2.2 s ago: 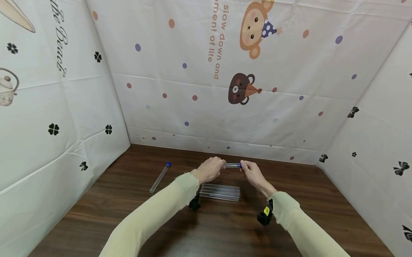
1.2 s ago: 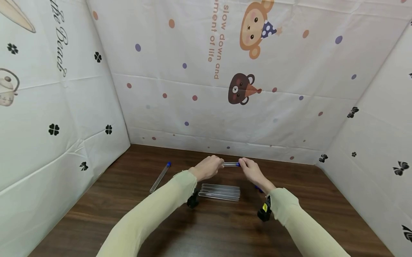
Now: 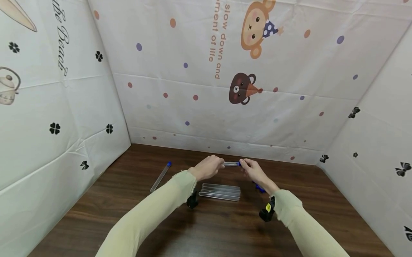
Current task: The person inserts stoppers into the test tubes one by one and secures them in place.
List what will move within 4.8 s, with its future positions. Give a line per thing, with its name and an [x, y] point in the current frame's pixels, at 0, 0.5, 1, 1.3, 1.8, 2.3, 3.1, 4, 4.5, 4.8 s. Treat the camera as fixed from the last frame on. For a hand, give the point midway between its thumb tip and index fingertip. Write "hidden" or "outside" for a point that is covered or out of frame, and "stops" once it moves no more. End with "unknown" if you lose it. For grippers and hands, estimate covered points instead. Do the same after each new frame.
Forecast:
right hand: [242, 166] [244, 166] [243, 166] [243, 166] [243, 165] [244, 164] [246, 157] [246, 162] [249, 158] [241, 161]

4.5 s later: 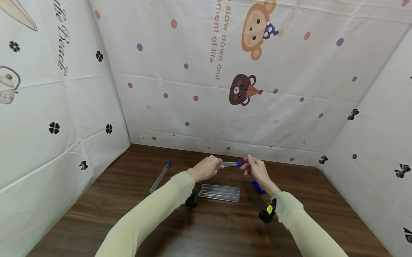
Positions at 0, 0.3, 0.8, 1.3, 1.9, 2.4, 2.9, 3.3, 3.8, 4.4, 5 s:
right hand: [248, 159] [241, 162] [240, 164] stops

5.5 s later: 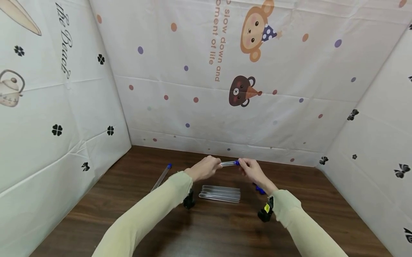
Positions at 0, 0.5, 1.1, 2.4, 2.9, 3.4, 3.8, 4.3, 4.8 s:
clear test tube: [220, 165] [222, 165] [223, 165] [218, 164] [203, 162] [184, 166] [172, 171] [166, 176] [164, 179]
blue stopper: [237, 163] [238, 164] [237, 163] [233, 161] [215, 154] [195, 152] [181, 157] [176, 162] [173, 165]
left hand: [223, 170] [223, 170] [225, 170] [220, 169] [206, 165] [188, 164] [176, 169] [172, 175] [171, 178]
right hand: [241, 165] [240, 166] [241, 165] [244, 160] [251, 162] [257, 166] [259, 168] [259, 170] [259, 172]

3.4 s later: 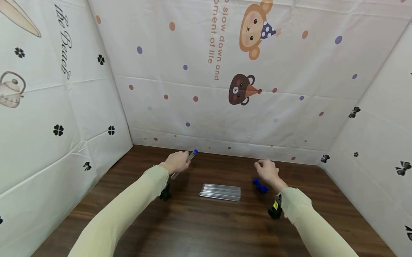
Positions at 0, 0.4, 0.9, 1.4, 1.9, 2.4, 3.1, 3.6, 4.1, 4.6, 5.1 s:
clear test tube: [184, 165] [172, 170] [167, 174] [165, 178] stops
blue stopper: [195, 151] [182, 156] [176, 161] [174, 164] stops
clear test tube: [222, 186] [222, 186] [222, 186] [222, 186] [222, 186] [222, 186] [222, 187] [221, 185] [221, 173] [219, 165] [219, 165]
blue stopper: [256, 181] [256, 181] [256, 181] [256, 181] [256, 181] [256, 181] [255, 182] [255, 176] [252, 169] [247, 165] [241, 165]
left hand: [188, 163] [176, 168] [173, 174] [172, 177] [170, 179] [185, 170] [223, 188] [222, 189] [222, 177] [219, 168] [218, 168]
right hand: [257, 165] [259, 166] [259, 168] [259, 170] [260, 176] [258, 182] [256, 183] [257, 177] [253, 171] [248, 166] [242, 168]

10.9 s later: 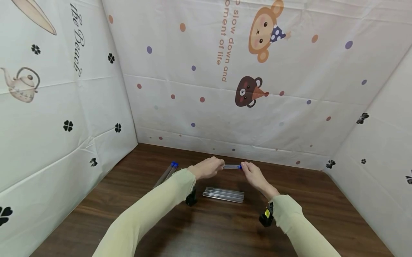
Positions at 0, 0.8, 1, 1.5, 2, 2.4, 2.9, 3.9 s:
clear test tube: [223, 167] [224, 168] [225, 167] [224, 169] [226, 168] [227, 168] [227, 168] [184, 168]
blue stopper: [240, 167] [240, 168] [241, 167] [240, 169] [241, 168] [242, 168] [242, 167] [196, 158]
left hand: [222, 171] [223, 172] [224, 172] [224, 172] [225, 172] [227, 172] [229, 172] [190, 166]
right hand: [245, 169] [245, 170] [245, 169] [245, 171] [246, 171] [247, 170] [246, 168] [260, 171]

